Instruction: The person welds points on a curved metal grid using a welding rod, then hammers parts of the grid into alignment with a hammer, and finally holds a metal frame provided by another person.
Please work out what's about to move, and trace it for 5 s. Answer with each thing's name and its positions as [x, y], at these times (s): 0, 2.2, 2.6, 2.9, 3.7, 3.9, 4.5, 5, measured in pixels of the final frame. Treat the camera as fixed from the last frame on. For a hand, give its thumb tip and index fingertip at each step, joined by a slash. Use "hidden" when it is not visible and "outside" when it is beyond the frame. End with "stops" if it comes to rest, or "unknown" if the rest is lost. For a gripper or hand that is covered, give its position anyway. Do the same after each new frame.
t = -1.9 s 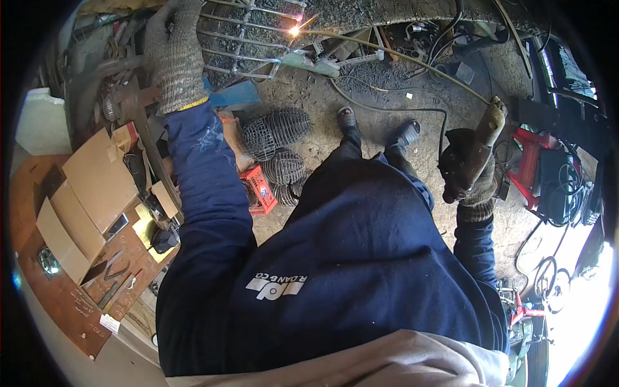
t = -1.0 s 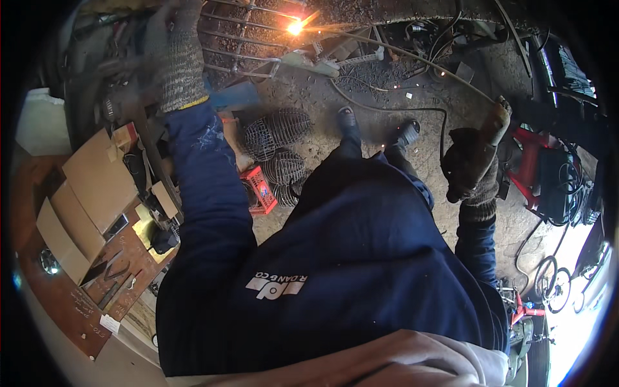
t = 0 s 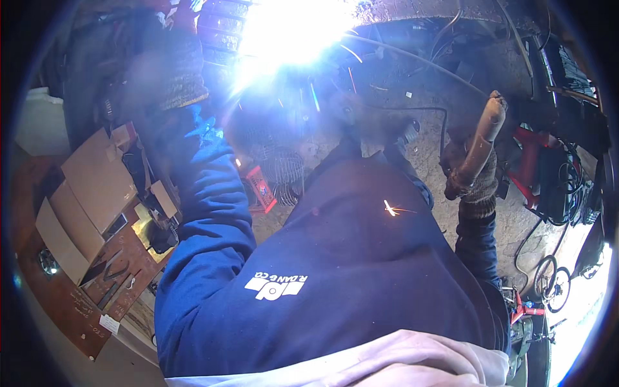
welding electrode holder with rod: [483, 140] [479, 163] [467, 169] [465, 168] [471, 175] [468, 173] [464, 169] [461, 167]
curved metal rod grid: [222, 29] hidden [262, 28] [261, 31] stops
right hand: [458, 149]/[457, 134] [444, 166]/[453, 142] [447, 161]/[459, 137] [439, 168]/[456, 134] [437, 166]/[455, 142] [435, 168]/[448, 142] [446, 150]/[446, 144] [436, 163]/[443, 143]

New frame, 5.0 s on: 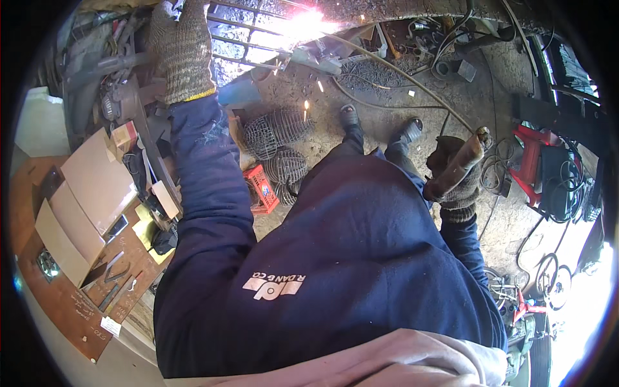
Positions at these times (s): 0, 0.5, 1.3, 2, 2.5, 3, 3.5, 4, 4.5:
welding electrode holder with rod: [461, 164] [461, 164] [460, 165] [459, 164] [459, 160] [465, 167] [461, 162] [459, 157] [484, 146]
curved metal rod grid: [253, 30] [252, 31] [250, 32] [237, 31] [244, 31] [250, 31] [250, 30] [249, 31] [256, 24]
right hand: [437, 160]/[443, 140] [429, 159]/[439, 140] [431, 157]/[437, 143] [430, 157]/[443, 137] [437, 156]/[455, 133] [431, 164]/[441, 143] [447, 147]/[434, 143] [434, 152]/[430, 140] [448, 151]/[451, 132]

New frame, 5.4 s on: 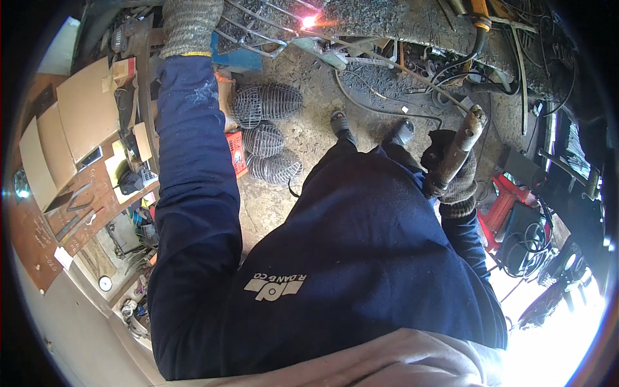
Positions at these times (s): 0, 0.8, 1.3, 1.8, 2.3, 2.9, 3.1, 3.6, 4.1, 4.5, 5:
curved metal rod grid: [259, 19] [249, 23] [260, 22] [259, 23] [239, 25] [258, 25] [259, 24] [259, 25] [259, 25] [259, 25] hidden
right hand: [430, 154]/[434, 136] [424, 156]/[432, 135] [429, 155]/[459, 126] [427, 151]/[432, 135] [426, 155]/[432, 135] [427, 148]/[435, 132] [427, 152]/[433, 133] [423, 157]/[436, 132] [432, 147]/[445, 127] [429, 152]/[437, 133] [424, 155]/[433, 135]

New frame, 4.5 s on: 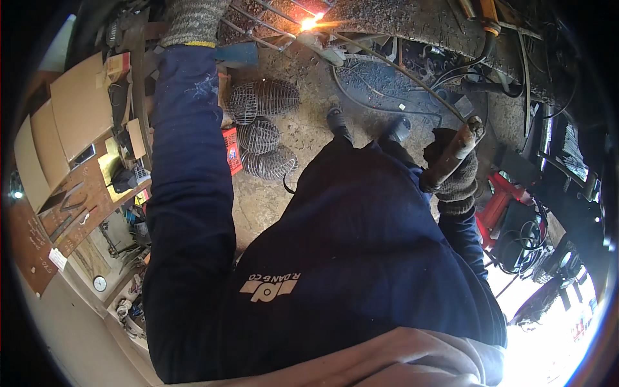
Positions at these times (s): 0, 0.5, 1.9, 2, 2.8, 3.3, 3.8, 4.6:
welding electrode holder with rod: [454, 154] [451, 153] hidden hidden [453, 160] [447, 174] [403, 196] [382, 190]
curved metal rod grid: [265, 16] hidden hidden hidden [265, 16] [266, 14] [280, 16] [287, 19]
right hand: [431, 149]/[439, 131] [426, 153]/[435, 133] [423, 147]/[433, 128] [422, 148]/[432, 127] [434, 147]/[442, 133] [428, 161]/[436, 146] [393, 178]/[403, 167] [380, 177]/[387, 171]

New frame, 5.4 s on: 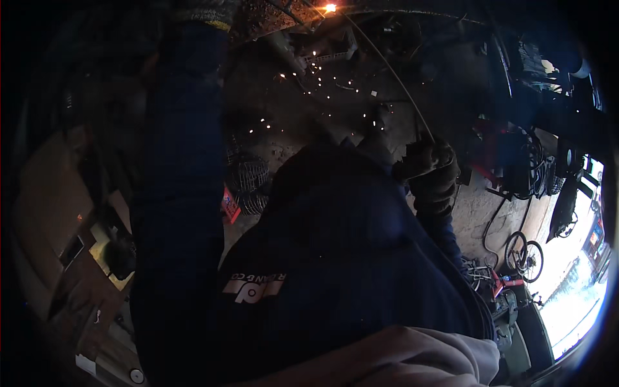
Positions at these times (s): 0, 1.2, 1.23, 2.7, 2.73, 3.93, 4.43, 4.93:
welding electrode holder with rod: [420, 161] [424, 164] [423, 163] [435, 162] [436, 161] [443, 121] stops
curved metal rod grid: [293, 9] [287, 8] [287, 8] [287, 8] [291, 6] [276, 2] [275, 3] [271, 6]
right hand: [409, 152]/[421, 136] [406, 154]/[422, 138] [406, 153]/[421, 138] [442, 151]/[426, 134] [443, 150]/[427, 133] [424, 123]/[423, 109] [425, 119]/[425, 102] [424, 115]/[421, 97]

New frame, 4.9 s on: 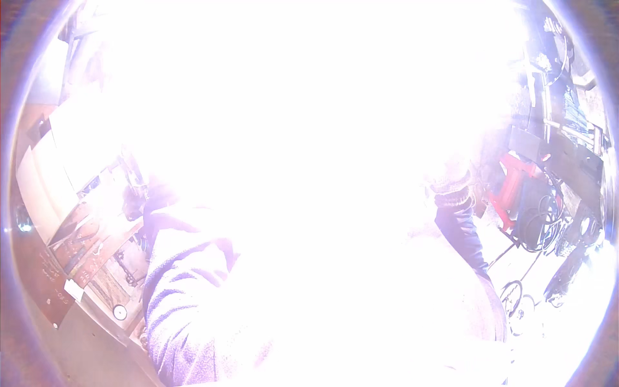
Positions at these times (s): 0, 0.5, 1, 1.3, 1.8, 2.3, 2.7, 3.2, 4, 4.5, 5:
welding electrode holder with rod: [448, 148] [450, 150] [444, 145] [443, 144] [443, 142] [451, 148] [443, 146] [437, 145] [442, 151] [423, 167] [394, 180]
curved metal rod grid: [268, 15] [266, 17] [270, 16] [270, 15] [272, 16] [273, 16] [272, 18] [265, 19] [266, 21] [275, 17] [281, 16]
right hand: [423, 139]/[426, 119] [416, 153]/[431, 123] [415, 149]/[425, 126] [420, 140]/[425, 123] [420, 140]/[427, 123] [419, 148]/[434, 124] [416, 145]/[424, 124] [415, 143]/[419, 126] [416, 152]/[423, 128] [404, 148]/[416, 135] [378, 169]/[392, 153]

